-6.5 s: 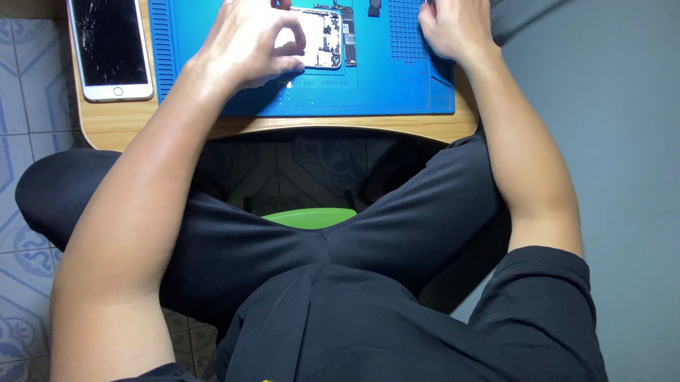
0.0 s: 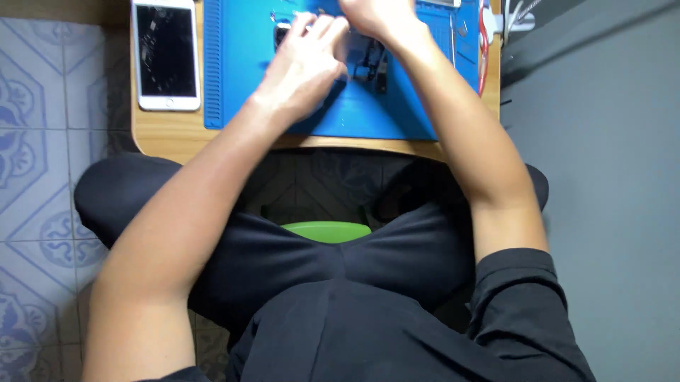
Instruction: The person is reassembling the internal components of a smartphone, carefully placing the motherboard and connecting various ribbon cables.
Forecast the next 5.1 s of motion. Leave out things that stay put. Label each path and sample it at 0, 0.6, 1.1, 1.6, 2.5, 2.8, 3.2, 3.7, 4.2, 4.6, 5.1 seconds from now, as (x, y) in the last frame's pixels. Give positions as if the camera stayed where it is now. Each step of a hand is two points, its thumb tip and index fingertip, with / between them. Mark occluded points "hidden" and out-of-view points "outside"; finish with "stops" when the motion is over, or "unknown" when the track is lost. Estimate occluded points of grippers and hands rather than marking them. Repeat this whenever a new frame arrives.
open smartphone chassis: (317, 48) (324, 50) (335, 53) stops
left hand: (345, 72)/(340, 60) (328, 71)/(333, 69) (335, 62)/(336, 63) (336, 69)/(339, 70) (340, 71)/(347, 72) (345, 67)/(349, 70) (342, 69)/(349, 71) (343, 73)/(354, 73) (344, 73)/(350, 74) stops

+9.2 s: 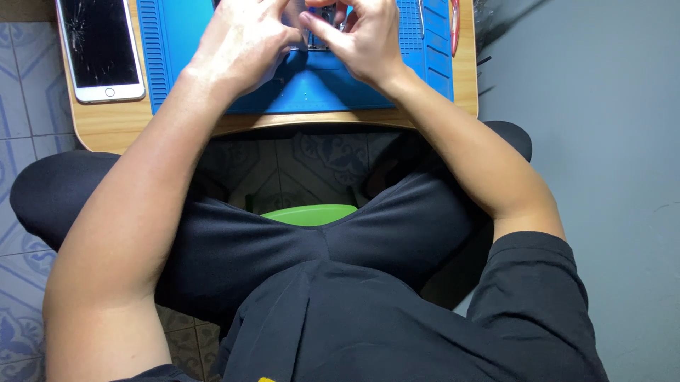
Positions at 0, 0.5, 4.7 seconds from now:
left hand: (291, 44)/(296, 44) (292, 45)/(298, 44) (308, 44)/(304, 24)
right hand: (305, 13)/(319, 8) (307, 12)/(344, 28) unknown

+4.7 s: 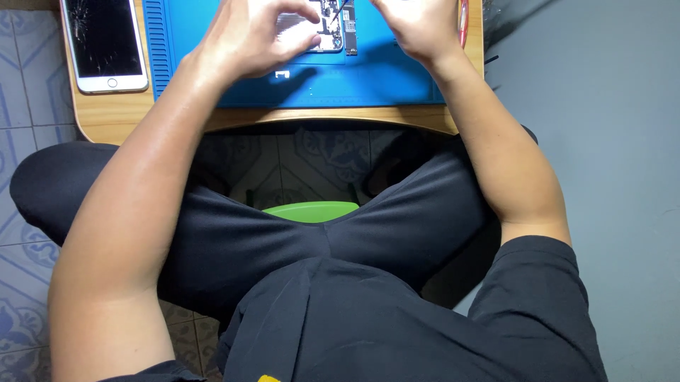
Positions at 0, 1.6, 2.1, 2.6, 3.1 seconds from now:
left hand: (317, 37)/(312, 16) (321, 20)/(319, 15) outside outside outside

